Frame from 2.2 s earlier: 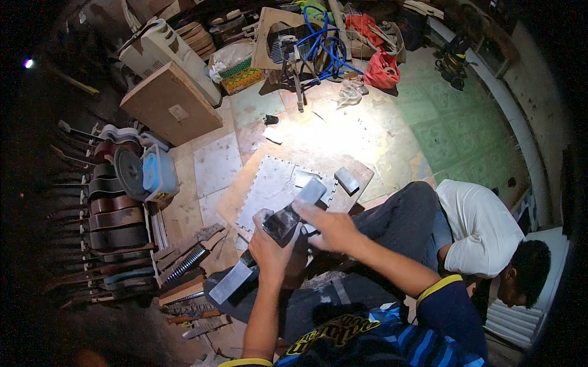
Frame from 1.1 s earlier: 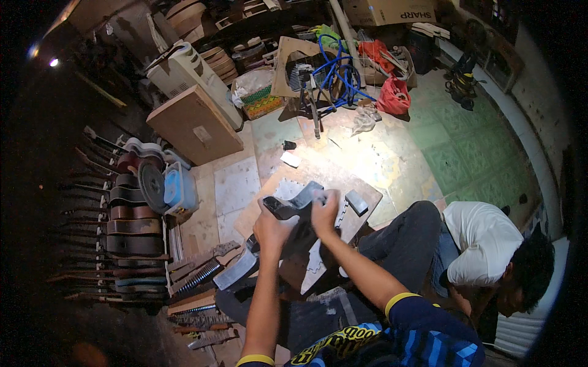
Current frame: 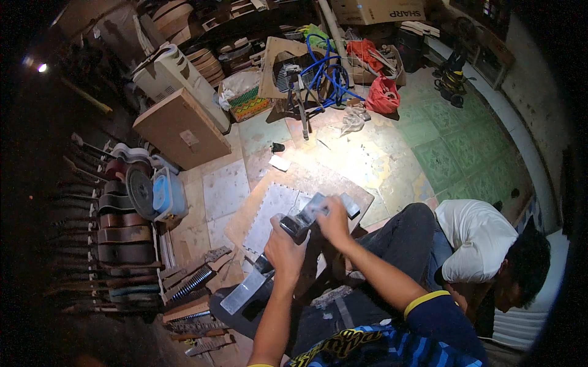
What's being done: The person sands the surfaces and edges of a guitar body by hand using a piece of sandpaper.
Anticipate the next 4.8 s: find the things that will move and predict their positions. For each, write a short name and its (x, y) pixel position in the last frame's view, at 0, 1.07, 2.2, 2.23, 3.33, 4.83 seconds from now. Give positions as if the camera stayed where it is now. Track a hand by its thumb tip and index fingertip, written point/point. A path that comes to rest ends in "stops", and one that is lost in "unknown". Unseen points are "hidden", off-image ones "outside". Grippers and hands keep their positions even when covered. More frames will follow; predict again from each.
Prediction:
grey electric guitar body: (292, 234) (314, 240) (302, 250) (302, 250) (308, 242) (280, 226)
worn grey sandpaper piece: (319, 211) (336, 201) (327, 226) (333, 218) (330, 218) (319, 195)
left hand: (308, 231)/(280, 217) (323, 243)/(302, 229) (319, 269)/(311, 243) (319, 270)/(311, 245) (321, 250)/(302, 235) (276, 215)/(248, 211)
right hand: (318, 205)/(324, 202) (329, 209)/(336, 205) (329, 224)/(337, 222) (330, 224)/(338, 221) (323, 218)/(331, 217) (314, 193)/(319, 188)

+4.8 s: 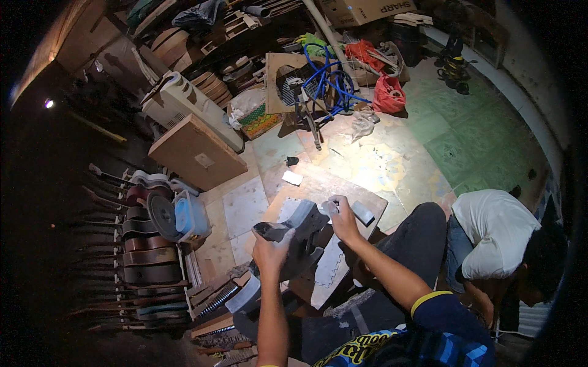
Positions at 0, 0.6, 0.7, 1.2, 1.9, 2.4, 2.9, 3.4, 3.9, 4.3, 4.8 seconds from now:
grey electric guitar body: (294, 240) (285, 243) (290, 243) (292, 242) (287, 248) (289, 251) (289, 249) (294, 248) (297, 251) (285, 251) (300, 249)
worn grey sandpaper piece: (330, 206) (298, 219) (302, 217) (292, 224) (285, 232) (288, 232) (301, 231) (314, 223) (327, 208) (347, 198) (343, 226)
left hand: (289, 230)/(263, 228) (266, 225)/(246, 232) (272, 224)/(253, 231) (272, 226)/(265, 231) (255, 229)/(282, 227) (263, 229)/(286, 225) (266, 234)/(288, 232) (299, 249)/(282, 244) (315, 249)/(284, 241) (289, 237)/(267, 239) (280, 202)/(280, 212)
right hand: (325, 205)/(330, 199) (292, 216)/(300, 217) (299, 214)/(308, 216) (286, 218)/(294, 226) (283, 229)/(291, 235) (284, 229)/(292, 236) (295, 230)/(299, 239) (305, 225)/(312, 228) (325, 210)/(338, 214) (340, 193)/(342, 197) (338, 227)/(342, 228)

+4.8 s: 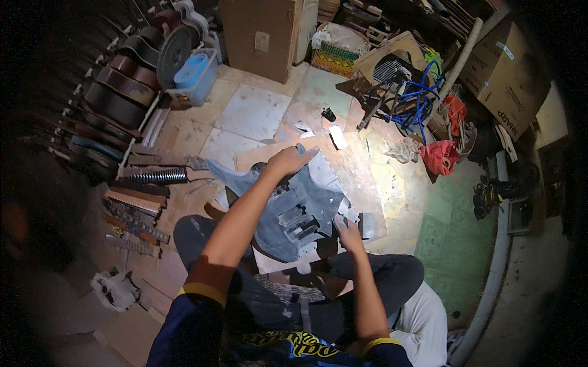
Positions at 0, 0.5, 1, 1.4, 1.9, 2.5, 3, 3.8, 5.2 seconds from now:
grey electric guitar body: (289, 206) (296, 210) (285, 209) (266, 200) (270, 197) (269, 198) (268, 196) (305, 211) (305, 211)
worn grey sandpaper piece: (342, 221) (346, 214) (331, 194) (326, 198) stops
white-backed red sandpaper sheet: hidden hidden hidden (224, 201) (224, 201) (215, 206) (172, 186) (284, 260) (298, 244)
left hand: (317, 151)/(299, 154) (325, 160)/(305, 166) (196, 133)/(207, 138) (214, 228)/(217, 232) (238, 223)/(237, 220) (213, 215)/(209, 209) (160, 181)/(159, 179) (284, 240)/(279, 236) (288, 241)/(290, 234)
right hand: (335, 217)/(334, 218) (345, 215)/(349, 214) (326, 195)/(340, 187) (279, 210)/(290, 193) (276, 217)/(294, 201) (275, 218)/(292, 201) (269, 213)/(281, 196) (289, 241)/(288, 236) (299, 220)/(302, 232)

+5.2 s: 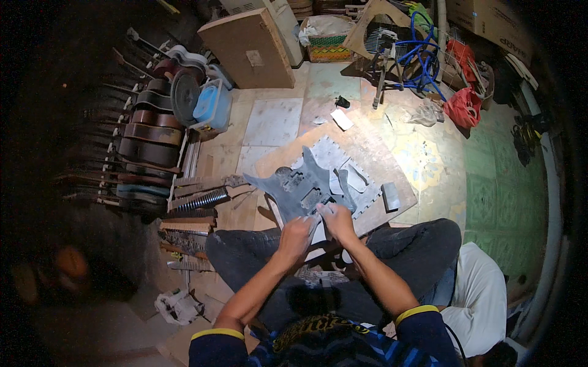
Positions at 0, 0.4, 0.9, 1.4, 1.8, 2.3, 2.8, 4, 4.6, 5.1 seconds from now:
grey electric guitar body: (299, 190) (299, 190) (299, 190) (324, 185) (330, 190) (332, 187) (370, 185) (394, 176) (387, 177) (391, 171)
worn grey sandpaper piece: (343, 179) (343, 179) (343, 179) (358, 159) (363, 150) stops
white-backed red sandpaper sheet: (318, 228) (347, 197) (366, 190) (362, 179) (364, 195) (360, 202) (361, 181) (354, 155) (352, 161) (342, 160)
small red sandpaper scrap: hidden (331, 216) (231, 208) hidden hidden hidden hidden hidden hidden hidden
left hand: (312, 228)/(312, 221) (325, 225)/(335, 217) (233, 200)/(228, 202) (309, 164)/(288, 158) (307, 159)/(289, 159) (276, 154)/(254, 149) (283, 181)/(247, 179) (307, 178)/(281, 172) (303, 176)/(275, 168) (304, 174)/(279, 168)
right hand: (317, 205)/(325, 217) (347, 178)/(348, 192) (364, 173)/(362, 173) (356, 180)/(369, 173) (361, 184)/(356, 183) (357, 190)/(354, 189) (357, 187)/(362, 179) (339, 180)/(346, 152) (343, 182)/(350, 152) (333, 188)/(335, 159)

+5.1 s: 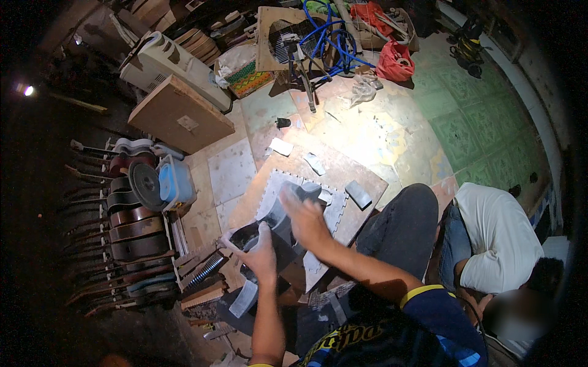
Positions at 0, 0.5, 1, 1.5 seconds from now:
grey electric guitar body: (274, 234) (287, 250) (296, 261) (302, 264)
white-backed red sandpaper sheet: (288, 194) (294, 235) (311, 241) (347, 236)
left hand: (261, 222)/(237, 227) (296, 261)/(272, 248) (328, 272)/(311, 259) (328, 288)/(325, 272)
right hand: (295, 219)/(283, 194) (310, 259)/(289, 239) (335, 264)/(310, 244) (364, 256)/(342, 238)

